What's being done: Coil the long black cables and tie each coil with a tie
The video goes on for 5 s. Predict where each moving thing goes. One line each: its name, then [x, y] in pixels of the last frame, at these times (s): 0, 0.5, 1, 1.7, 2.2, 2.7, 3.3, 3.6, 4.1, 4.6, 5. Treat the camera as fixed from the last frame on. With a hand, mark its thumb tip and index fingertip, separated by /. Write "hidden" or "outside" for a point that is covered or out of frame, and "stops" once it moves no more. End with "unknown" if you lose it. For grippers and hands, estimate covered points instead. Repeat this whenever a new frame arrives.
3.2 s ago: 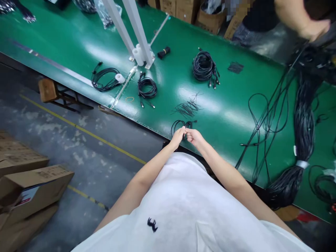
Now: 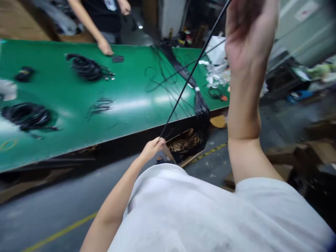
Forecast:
long black cable: [189, 78] [170, 123] [152, 142] [140, 151] [143, 163] [111, 166] [148, 165] [137, 166] [136, 167] [111, 177] [144, 164]
left hand: [163, 143]/[164, 145] [134, 169]/[139, 168] [95, 156]/[92, 142] [120, 163]/[129, 163] [141, 167]/[147, 168] [81, 169]/[90, 159] [149, 169]/[155, 172] [120, 176]/[129, 171] [144, 172]/[148, 172] [106, 171]/[111, 161] [150, 169]/[154, 169]

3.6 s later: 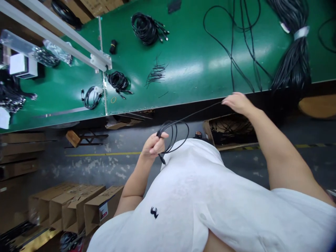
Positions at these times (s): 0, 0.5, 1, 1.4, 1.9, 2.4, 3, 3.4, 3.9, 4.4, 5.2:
long black cable: [175, 134] [173, 136] [156, 136] [180, 135] [177, 135] [143, 137] [171, 138] [166, 137] [168, 142] [157, 145] [163, 146]
left hand: [160, 138]/[167, 137] [178, 142]/[182, 143] [153, 131]/[156, 125] [183, 142]/[188, 143] [168, 138]/[174, 139] [128, 141]/[128, 146] [173, 141]/[178, 144] [173, 135]/[177, 137] [162, 145]/[166, 148] [152, 142]/[154, 137] [165, 151]/[169, 148]
right hand: [222, 104]/[221, 108] [186, 138]/[186, 140] [203, 144]/[206, 146] [189, 140]/[193, 143] unknown

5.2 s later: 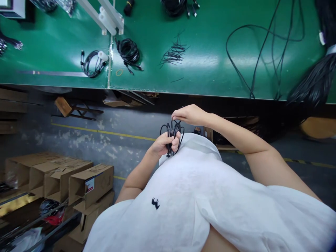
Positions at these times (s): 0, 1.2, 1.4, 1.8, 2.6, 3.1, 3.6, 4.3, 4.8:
long black cable: [173, 133] [164, 131] [168, 133] [171, 140] [163, 124] [155, 127] [144, 104] [150, 84] [153, 81]
left hand: [177, 138]/[179, 136] [176, 137]/[180, 137] [178, 141]/[184, 141] [175, 147]/[178, 152] [150, 123]/[155, 129] [143, 127]/[151, 133] [137, 107]/[143, 114] [134, 73]/[142, 83] [145, 75]/[151, 86]
right hand: [173, 118]/[172, 121] [180, 134]/[181, 135] [184, 132]/[185, 134] [172, 134]/[164, 134] [170, 113]/[170, 98] [158, 115]/[150, 116] [148, 108]/[152, 114] [150, 77]/[146, 79] [148, 77]/[147, 83]

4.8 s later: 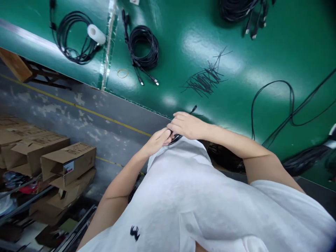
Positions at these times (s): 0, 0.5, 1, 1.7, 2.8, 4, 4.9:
long black cable: [176, 134] [177, 124] [178, 113] [176, 104] [176, 99] [183, 88] [169, 60]
black twist tie: hidden [221, 80] [197, 119] [176, 115] hidden hidden hidden
right hand: [172, 131]/[167, 128] [220, 82]/[217, 82] [199, 115]/[197, 115] [178, 116]/[176, 118] [178, 101]/[179, 101] [179, 96]/[178, 98] [182, 98]/[184, 102]

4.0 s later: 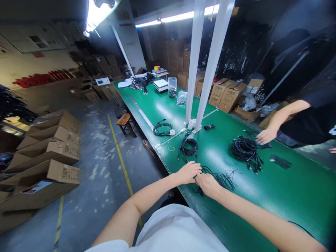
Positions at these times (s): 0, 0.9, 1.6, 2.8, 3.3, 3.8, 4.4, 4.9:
long black cable: [204, 178] [200, 157] hidden [191, 146] stops
long black cable: [306, 235] [306, 235] [306, 235] outside outside outside outside outside
left hand: [198, 182]/[201, 174] [197, 150]/[195, 152] unknown
right hand: [202, 181]/[200, 182] [206, 183]/[205, 188] [189, 225]/[184, 229] outside unknown

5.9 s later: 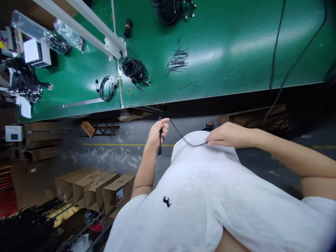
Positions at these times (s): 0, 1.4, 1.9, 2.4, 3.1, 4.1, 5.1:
long black cable: [171, 128] [172, 121] [190, 119] [166, 121] [166, 120] [165, 118] [181, 136]
left hand: [160, 121]/[166, 120] [154, 114]/[162, 109] [199, 124]/[201, 129] [162, 112]/[166, 108] [165, 113]/[168, 108] [174, 115]/[179, 113] [184, 138]/[184, 139]

